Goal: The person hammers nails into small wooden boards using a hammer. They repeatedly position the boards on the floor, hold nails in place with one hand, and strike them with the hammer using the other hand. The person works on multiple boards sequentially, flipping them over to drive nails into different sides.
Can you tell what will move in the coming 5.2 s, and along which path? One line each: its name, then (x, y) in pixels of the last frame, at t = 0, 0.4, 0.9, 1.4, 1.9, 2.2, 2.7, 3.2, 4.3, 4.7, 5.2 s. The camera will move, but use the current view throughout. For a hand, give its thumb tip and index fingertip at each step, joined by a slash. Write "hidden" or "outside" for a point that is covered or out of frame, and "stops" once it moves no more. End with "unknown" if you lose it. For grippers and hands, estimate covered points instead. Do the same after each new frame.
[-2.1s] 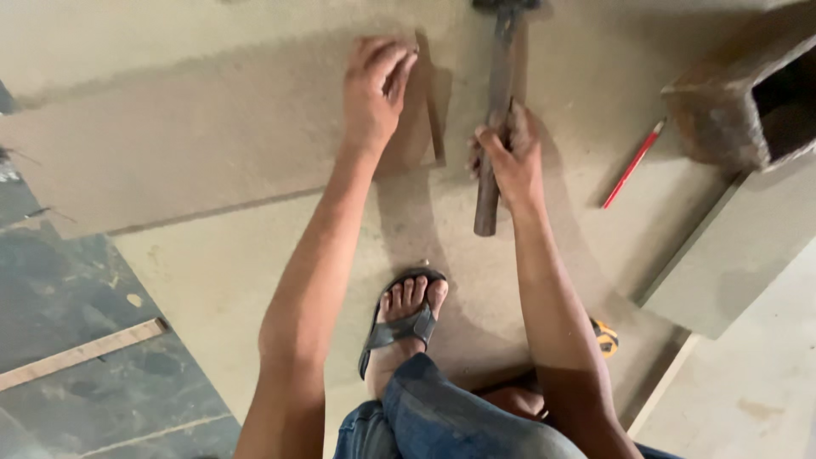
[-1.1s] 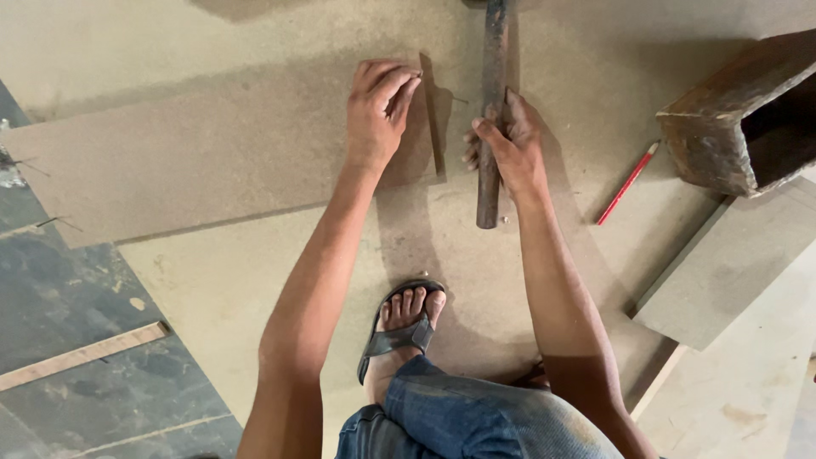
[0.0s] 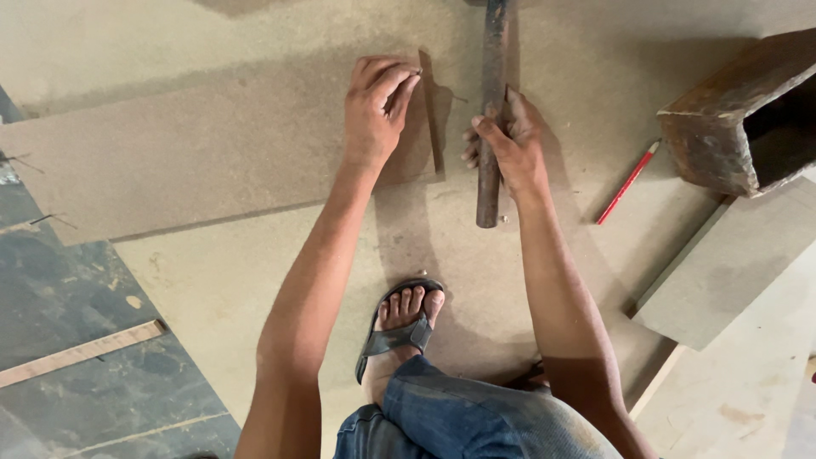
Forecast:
ball-peen hammer with wooden handle: (492, 101) (492, 101) (492, 101) (495, 101) (509, 121) (503, 126) (498, 130) (495, 129) (501, 116) (493, 113) (479, 112)
right hand: (477, 119)/(495, 84) (478, 119)/(494, 84) (477, 119)/(495, 87) (486, 123)/(500, 83) (506, 174)/(523, 147) (505, 177)/(521, 157) (498, 181)/(513, 167) (496, 180)/(513, 166) (509, 182)/(534, 151) (501, 171)/(523, 146) (490, 177)/(513, 150)

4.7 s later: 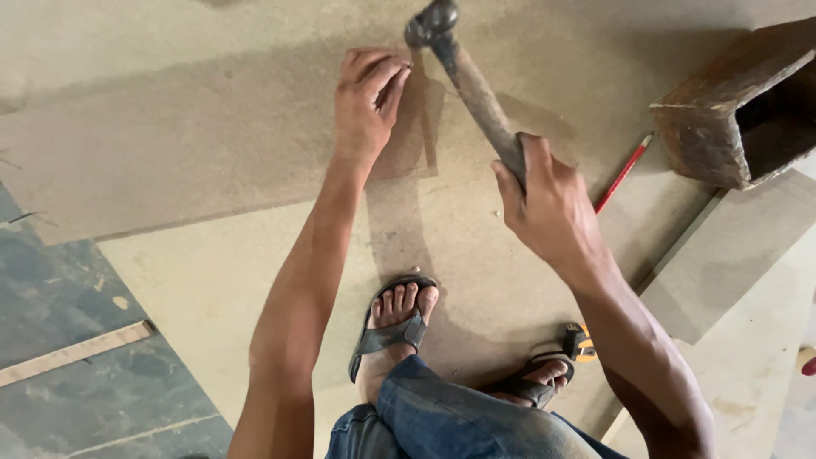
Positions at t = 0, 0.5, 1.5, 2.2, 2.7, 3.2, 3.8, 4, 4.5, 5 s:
ball-peen hammer with wooden handle: (488, 110) (476, 109) (472, 105) (483, 130) (469, 124) (461, 127) (461, 122) (483, 138) (492, 106) (525, 129)
long brown wooden board: (210, 142) (210, 142) (210, 142) (210, 142) (210, 142) (210, 142) (210, 142) (210, 142) (210, 142) (245, 144)
small steel nail: (409, 66) (400, 72) (402, 64) (404, 66) (402, 65) (400, 68) (396, 65) (393, 63) hidden hidden
left hand: (404, 70)/(404, 64) (399, 69)/(398, 63) (401, 69)/(398, 66) (400, 70)/(393, 67) (396, 72)/(395, 66) (398, 71)/(395, 64) (394, 68)/(390, 64) (393, 67)/(388, 64) (385, 67)/(381, 62) (367, 81)/(377, 57)
right hand: (497, 168)/(519, 143) (487, 175)/(510, 146) (484, 169)/(505, 143) (480, 179)/(502, 151) (476, 172)/(495, 146) (469, 170)/(489, 147) (464, 163)/(484, 141) (474, 172)/(494, 144) (477, 139)/(480, 135) (772, 69)/(796, 53)

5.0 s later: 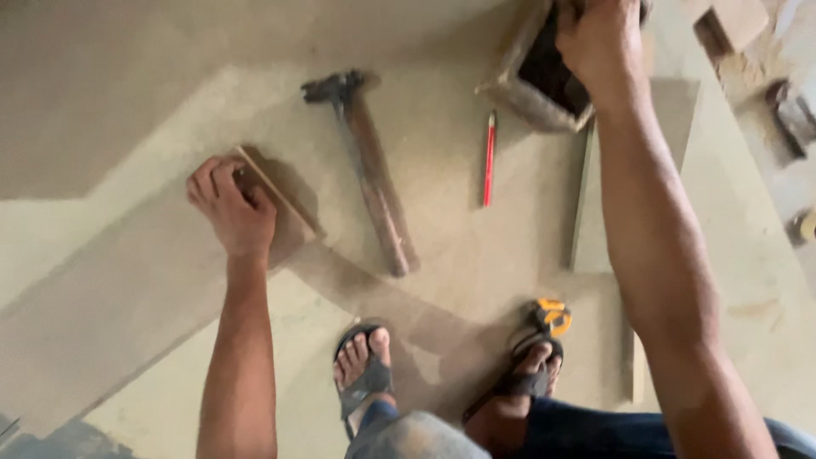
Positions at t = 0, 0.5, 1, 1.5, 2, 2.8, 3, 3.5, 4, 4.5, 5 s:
ball-peen hammer with wooden handle: (367, 168) (367, 168) (367, 168) (367, 168) (379, 207) (378, 212) (377, 212) (353, 195) stops
small steel nail: hidden hidden (385, 203) (316, 214) (295, 180) (297, 181) stops
left hand: (248, 186)/(242, 166) (263, 183)/(242, 155) (340, 214)/(326, 193) (318, 214)/(313, 211) (295, 186)/(287, 190) (297, 185)/(292, 185) (297, 185)/(292, 185) (300, 185)/(294, 184) stops
right hand: (569, 9)/outside (580, 54)/(596, 28) (390, 212)/(383, 202) (380, 170)/(386, 130) (402, 222)/(396, 209) (402, 230)/(396, 218) (398, 220)/(395, 217) (374, 196)/(383, 199) stops

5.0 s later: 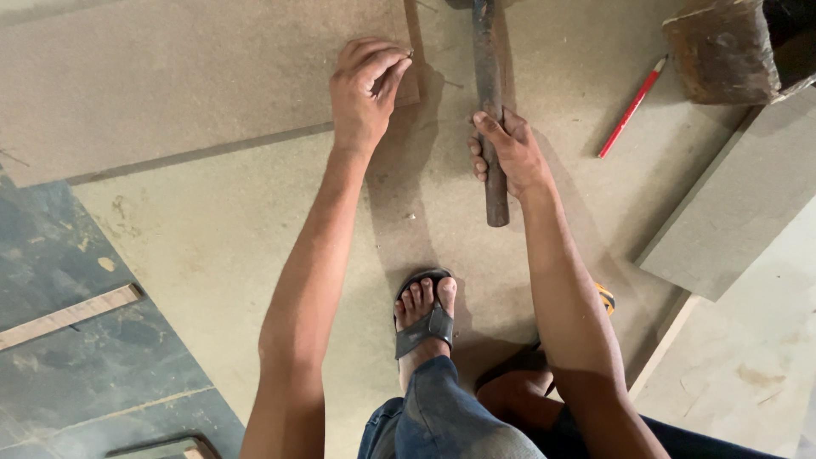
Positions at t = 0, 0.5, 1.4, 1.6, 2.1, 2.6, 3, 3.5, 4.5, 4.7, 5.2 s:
ball-peen hammer with wooden handle: (490, 99) (506, 95) (535, 114) (494, 114) (478, 119) (473, 118) (504, 136) (495, 135) (465, 123) (478, 114) (467, 107)
right hand: (477, 115)/(478, 122) (495, 132)/(504, 124) (534, 187)/(566, 149) (508, 171)/(529, 140) (497, 177)/(517, 151) (491, 172)/(513, 155) (502, 185)/(528, 159) (488, 183)/(515, 159) (479, 171)/(500, 153) (489, 177)/(511, 150) (479, 163)/(501, 142)

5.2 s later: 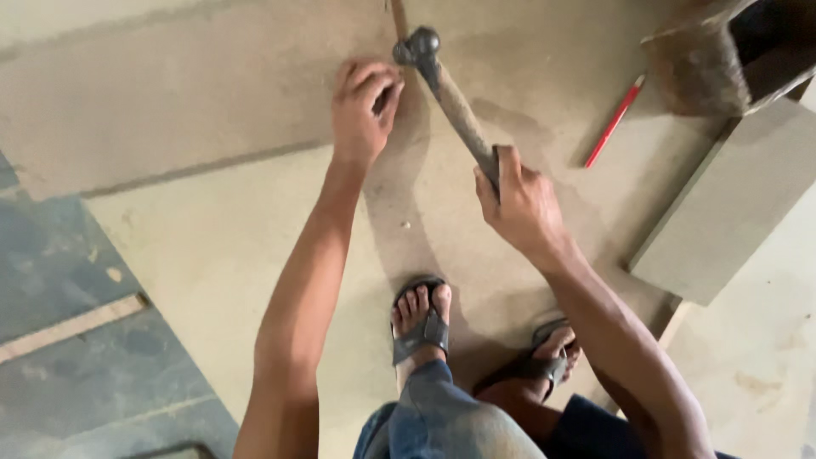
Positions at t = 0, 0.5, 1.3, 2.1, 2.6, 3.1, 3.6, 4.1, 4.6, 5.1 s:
ball-peen hammer with wooden handle: (464, 122) (511, 117) (513, 93) (517, 93) (499, 127) (538, 160) (565, 169) stops
long brown wooden board: (203, 94) (203, 94) (203, 94) (203, 94) (203, 94) (203, 94) (222, 71) (199, 54) outside (152, 2)
short grey-green board: (724, 201) (724, 201) (724, 201) (724, 201) (724, 201) (724, 201) (724, 201) (695, 202) (667, 181) (585, 136)
left hand: (403, 82)/(399, 83) (398, 78)/(394, 72) (406, 171)/(401, 144) (405, 180)/(399, 154) (410, 183)/(401, 157) (427, 183)/(424, 153) (347, 125)/(333, 9) (314, 126)/outside (306, 127)/(294, 2) (321, 116)/outside
right hand: (479, 175)/(499, 154) (502, 161)/(531, 127) (497, 141)/(522, 95) (499, 156)/(524, 107) (497, 125)/(535, 76) (534, 162)/(562, 116) (588, 168)/(649, 147) (696, 218)/(748, 230) (714, 200)/(732, 204) (604, 174)/(606, 174)

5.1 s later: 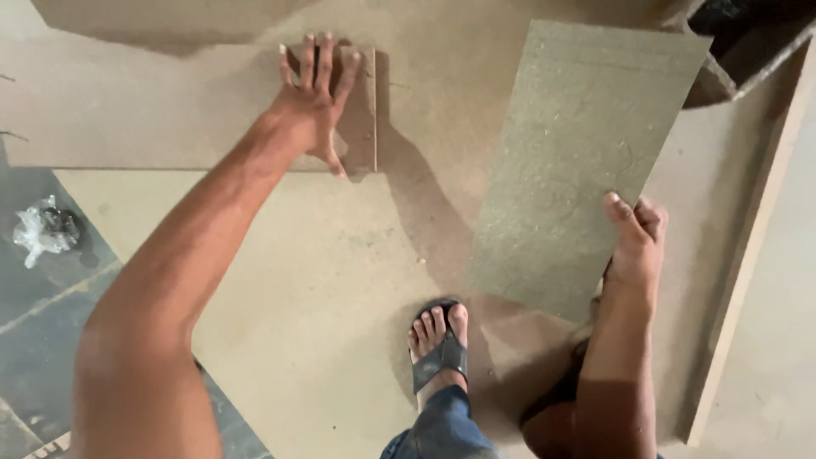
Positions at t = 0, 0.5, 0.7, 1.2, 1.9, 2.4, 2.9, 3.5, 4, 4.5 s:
long brown wooden board: (191, 106) (179, 73) (172, 56) stops
short grey-green board: (580, 172) (546, 164) (472, 145) (405, 147) (370, 159) (349, 143) (375, 206) (324, 152) (407, 301) (340, 184)
bunch of steel nails: hidden hidden hidden hidden hidden hidden (608, 117) (588, 122) (571, 130) (509, 140)
right hand: (610, 205)/(612, 204) (576, 191)/(589, 194) (493, 193)/(490, 190) (461, 197)/(449, 207) (759, 38)/(753, 39) (764, 47)/(761, 48) (612, 131)/(611, 129) (592, 130)/(592, 132) (574, 138)/(577, 140) (519, 140)/(517, 141)

